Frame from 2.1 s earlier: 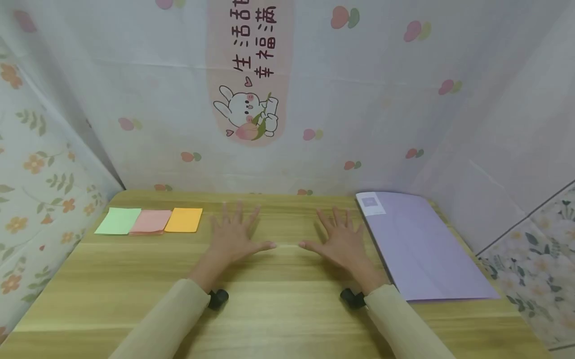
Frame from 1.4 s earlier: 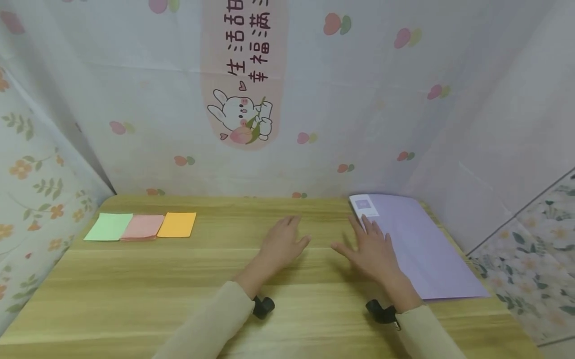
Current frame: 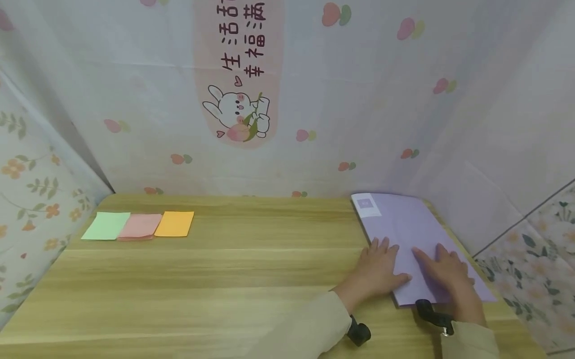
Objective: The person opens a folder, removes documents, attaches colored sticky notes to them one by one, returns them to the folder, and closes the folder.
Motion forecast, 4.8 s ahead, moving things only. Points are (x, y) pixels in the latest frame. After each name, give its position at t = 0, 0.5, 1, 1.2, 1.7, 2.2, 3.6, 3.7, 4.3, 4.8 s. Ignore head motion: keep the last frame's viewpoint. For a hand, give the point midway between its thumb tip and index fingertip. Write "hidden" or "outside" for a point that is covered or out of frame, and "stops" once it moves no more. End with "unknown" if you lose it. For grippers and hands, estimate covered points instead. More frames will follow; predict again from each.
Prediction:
purple folder: (415, 243) (417, 245) (407, 248) (400, 248) (380, 249) (369, 252) (322, 251) (318, 251) (291, 251) (289, 251)
right hand: (435, 247) (446, 254) (440, 259) (433, 261) (421, 257) (404, 259) (346, 265) (342, 265) (319, 265) (320, 261)

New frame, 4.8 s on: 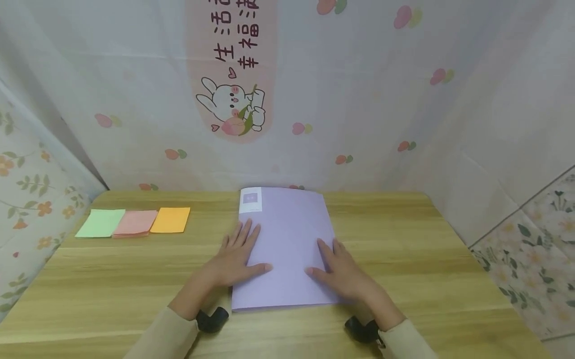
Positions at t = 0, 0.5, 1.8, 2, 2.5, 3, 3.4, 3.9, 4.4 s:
purple folder: (286, 245) (286, 244) (285, 241) (285, 240) (286, 238) (284, 235) (278, 235) (251, 248) (239, 256)
right hand: (317, 255) (321, 247) (335, 231) (335, 230) (342, 228) (318, 259) (318, 265) (324, 270) unknown

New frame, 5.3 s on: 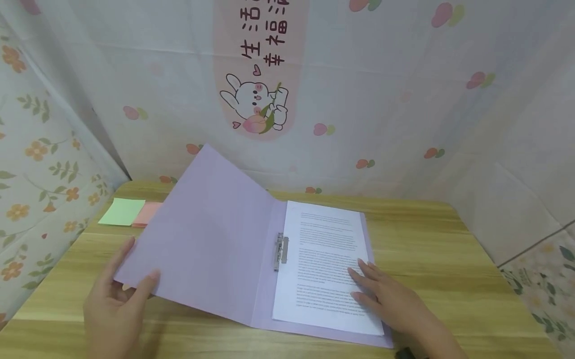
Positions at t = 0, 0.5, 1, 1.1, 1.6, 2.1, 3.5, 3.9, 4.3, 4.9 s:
purple folder: (262, 254) (269, 259) (270, 262) (269, 262) (278, 264) (282, 264) (282, 259) stops
left hand: (146, 260) (145, 283) (155, 292) (158, 295) (171, 307) (197, 302) (266, 259) (286, 251) (300, 253) (301, 256)
right hand: (353, 285) (359, 284) (360, 283) (361, 284) (368, 283) stops

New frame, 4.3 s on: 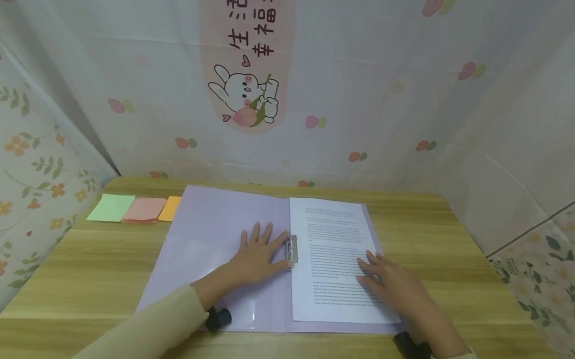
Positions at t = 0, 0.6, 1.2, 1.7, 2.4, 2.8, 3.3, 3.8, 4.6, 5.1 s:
left hand: (292, 247) (293, 250) (289, 281) unknown

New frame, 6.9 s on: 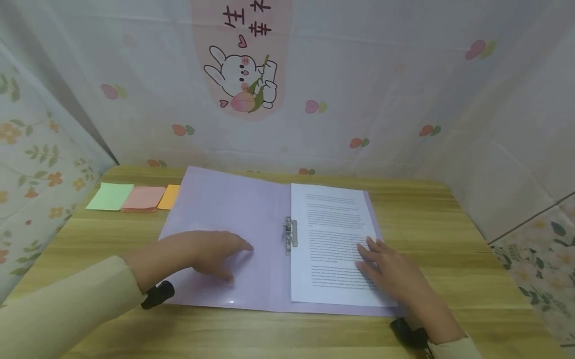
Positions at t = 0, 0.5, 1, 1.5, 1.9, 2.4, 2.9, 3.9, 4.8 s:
left hand: (245, 268) (281, 246) (291, 236) unknown
right hand: (361, 257) (362, 256) (362, 256) (362, 255) (379, 236) (399, 228) (399, 229) (378, 244) (379, 244)

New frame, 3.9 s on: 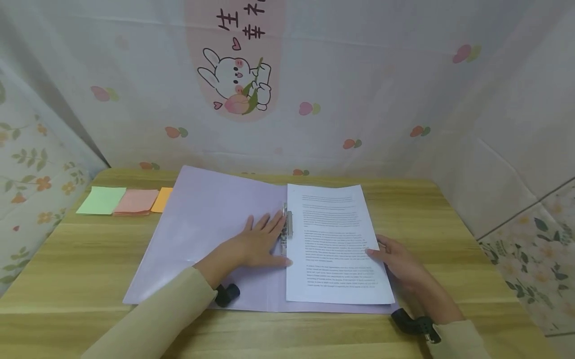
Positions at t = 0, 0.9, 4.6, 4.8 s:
purple folder: (272, 243) (267, 240) (330, 243) (322, 246)
stack of printed white documents: (332, 241) (332, 242) hidden (379, 188)
left hand: (291, 239) (206, 203) (316, 264) (315, 264)

